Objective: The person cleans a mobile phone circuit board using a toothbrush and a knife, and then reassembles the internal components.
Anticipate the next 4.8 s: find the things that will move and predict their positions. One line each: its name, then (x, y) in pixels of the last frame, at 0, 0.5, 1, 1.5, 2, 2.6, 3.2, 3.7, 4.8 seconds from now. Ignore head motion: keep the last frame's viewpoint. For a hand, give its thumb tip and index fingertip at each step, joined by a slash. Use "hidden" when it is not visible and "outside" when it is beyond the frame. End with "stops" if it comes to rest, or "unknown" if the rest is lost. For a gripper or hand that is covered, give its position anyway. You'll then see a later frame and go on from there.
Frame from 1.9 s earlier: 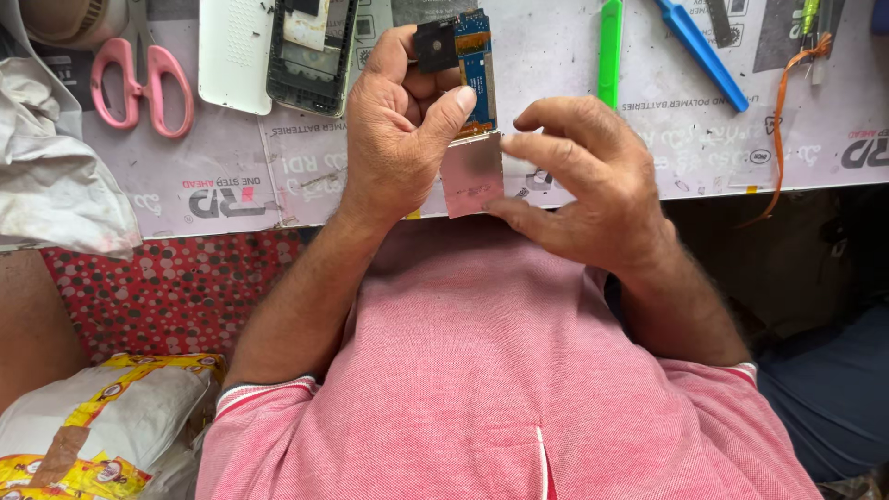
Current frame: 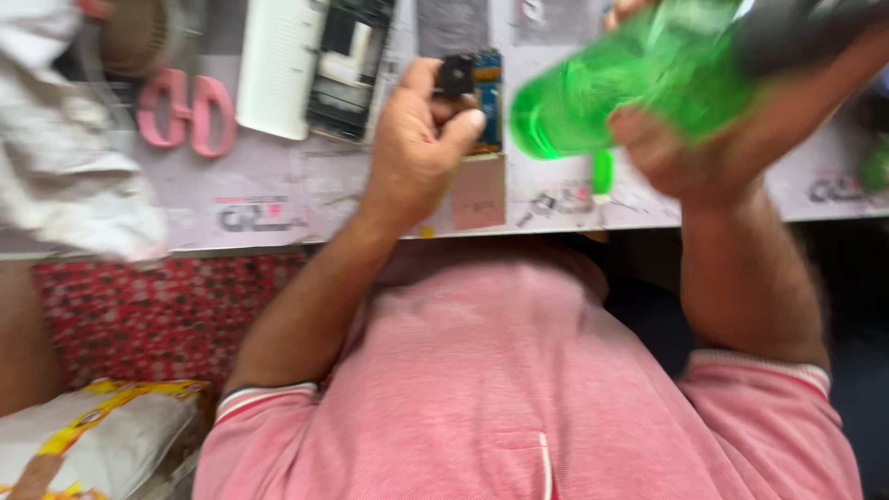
blue phone circuit board with attached screen: (481, 139) (475, 96) (477, 76) (474, 101) (485, 110) (487, 108) (488, 110) (485, 105) (482, 104)
green spray bottle: hidden (611, 79) (654, 192) (608, 185) (563, 179) (578, 176) (608, 146) (596, 137) outside
left hand: (476, 115)/(468, 81) (470, 69)/(458, 36) (476, 45)/(476, 7) (473, 67)/(466, 42) (489, 76)/(478, 55) (489, 76)/(481, 50) (487, 76)/(482, 56) (487, 74)/(480, 49) (488, 72)/(484, 48)

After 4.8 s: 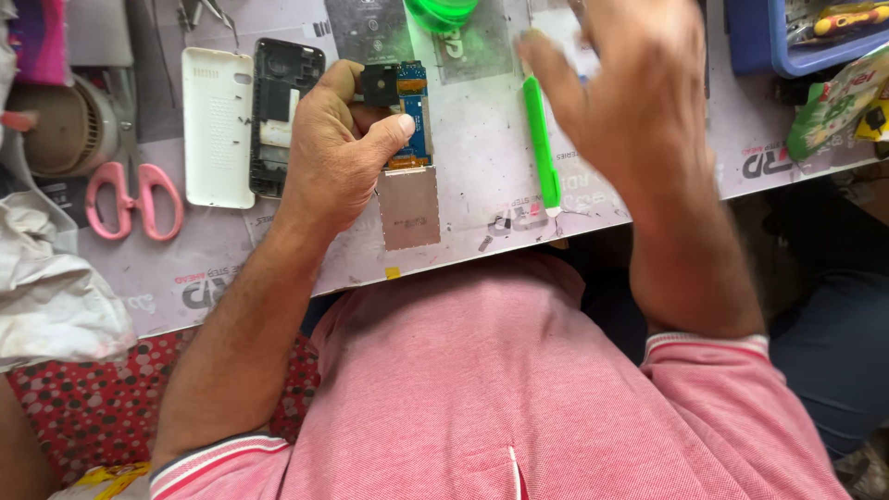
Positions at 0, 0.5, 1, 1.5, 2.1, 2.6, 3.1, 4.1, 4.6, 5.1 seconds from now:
blue toothbrush: hidden (591, 42) (595, 72) (471, 155) (466, 151) (485, 153) (472, 162) (453, 177) (451, 173) (443, 186)
green utility knife: (540, 139) (540, 139) (542, 76) (565, 90) stops
left hand: (407, 122)/(398, 100) (406, 123)/(402, 100) (399, 117)/(400, 90) (399, 118)/(405, 93) (390, 106)/(417, 95) (336, 65)/(430, 87) (314, 59)/(420, 102) (340, 56)/(431, 110) stops
right hand: (534, 54)/(564, 37) (581, 62)/(593, 48) (567, 104)/(574, 85) (472, 171)/(453, 146) (463, 169)/(443, 137) (477, 164)/(474, 142) (481, 167)/(455, 155) (481, 180)/(450, 171) (464, 181)/(441, 170) (475, 185)/(445, 172)

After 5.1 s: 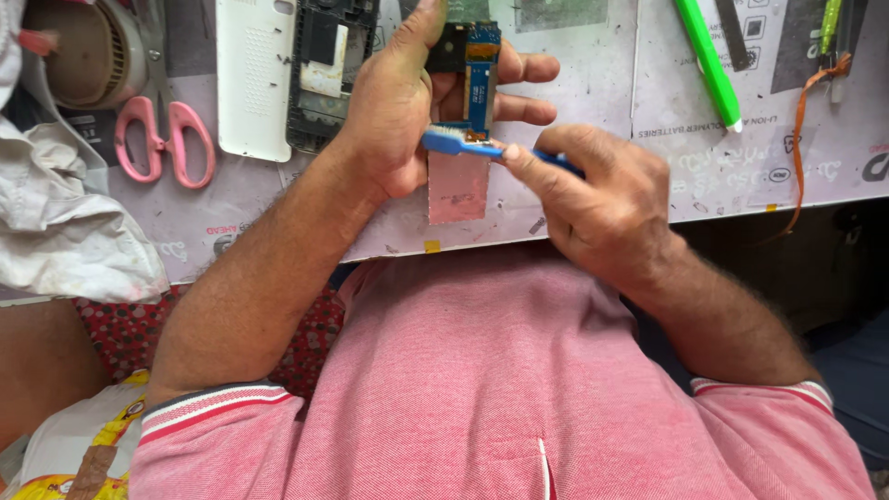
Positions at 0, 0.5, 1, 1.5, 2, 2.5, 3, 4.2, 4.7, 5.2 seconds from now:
blue toothbrush: (504, 153) (541, 143) (514, 142) (541, 135) (543, 124) (538, 142) (519, 138) (506, 145) (515, 144) (508, 150)
right hand: (546, 159)/(518, 140) (564, 158)/(542, 140) (571, 152)/(527, 138) (570, 142)/(532, 135) (588, 144)/(543, 134) (580, 137)/(543, 129) (572, 136)/(528, 131) (556, 149)/(521, 137) (563, 149)/(527, 141) (548, 149)/(513, 141)

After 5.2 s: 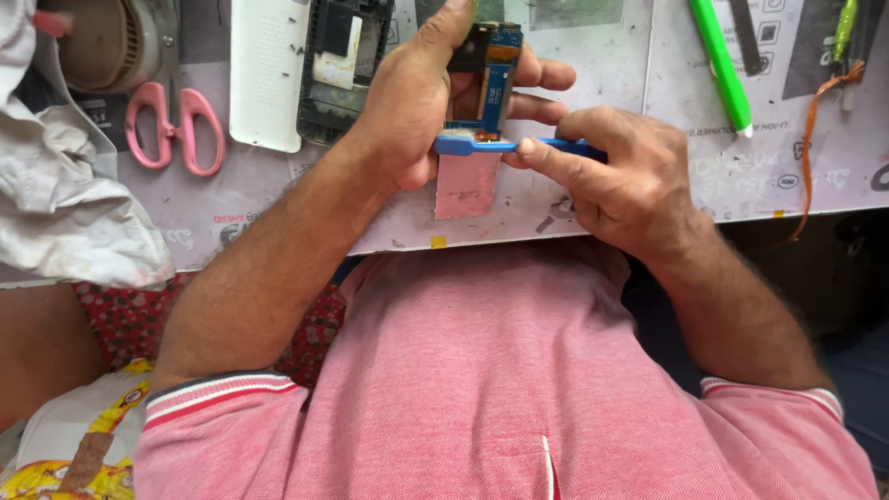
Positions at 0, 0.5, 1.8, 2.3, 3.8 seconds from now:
blue toothbrush: (520, 146) (523, 134) (539, 143) (544, 137) (518, 136)
right hand: (560, 145)/(525, 136) (557, 142)/(524, 132) (588, 145)/(552, 133) (586, 144)/(548, 131) (578, 158)/(535, 136)

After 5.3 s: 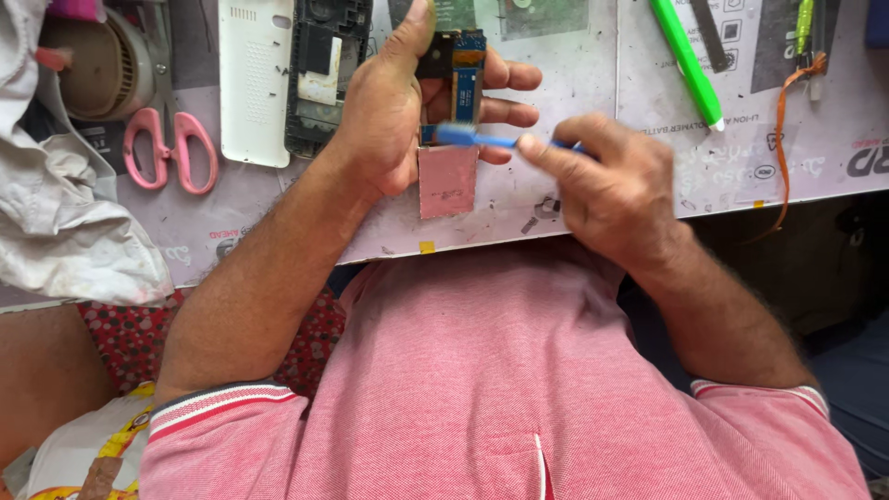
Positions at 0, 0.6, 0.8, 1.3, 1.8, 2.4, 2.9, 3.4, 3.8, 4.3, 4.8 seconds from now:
blue toothbrush: (517, 142) (531, 135) (533, 131) (529, 137) (510, 133) (504, 157) (537, 149) (525, 142) (502, 142) (528, 138) (524, 137)
right hand: (559, 151)/(521, 139) (563, 154)/(529, 137) (565, 155)/(530, 137) (564, 154)/(525, 136) (545, 157)/(509, 142) (550, 157)/(514, 143) (576, 160)/(542, 146) (565, 156)/(527, 140) (553, 159)/(515, 140) (564, 150)/(529, 137) (560, 148)/(524, 134)

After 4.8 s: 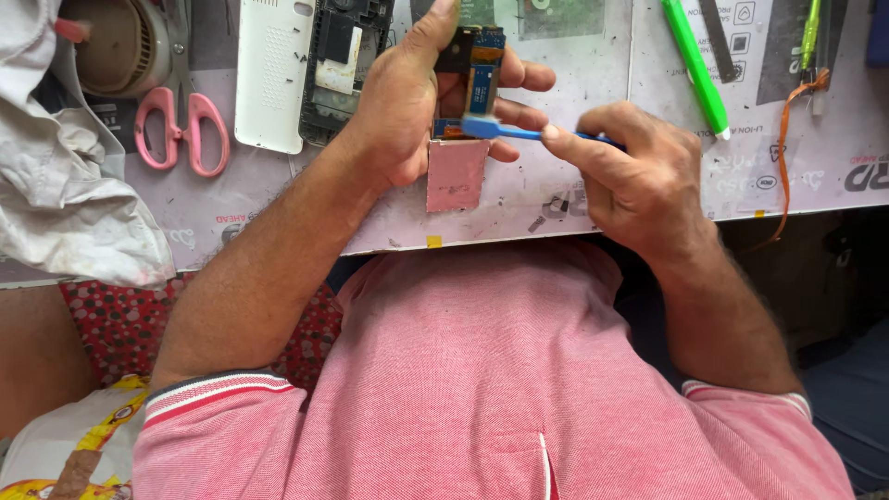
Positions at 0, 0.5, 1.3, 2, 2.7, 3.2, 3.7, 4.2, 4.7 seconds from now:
blue phone circuit board with attached screen: (465, 119) (474, 117) (480, 125) (463, 105) (471, 96) (477, 89) (470, 91) (474, 90) (471, 101)
blue toothbrush: (542, 135) (542, 142) (518, 144) (520, 113) (522, 109) (524, 107) (527, 121) (532, 122) (626, 40)
left hand: outside/(509, 72) outside/(514, 73) outside/(525, 72) (475, 25)/(514, 69) unknown
right hand: (576, 148)/(543, 130) (565, 155)/(543, 138) (553, 158)/(530, 145) (557, 134)/(530, 117) (565, 138)/(534, 140) (553, 123)/(530, 105) (567, 136)/(539, 112) (573, 136)/(542, 110) (644, 77)/(655, 49)

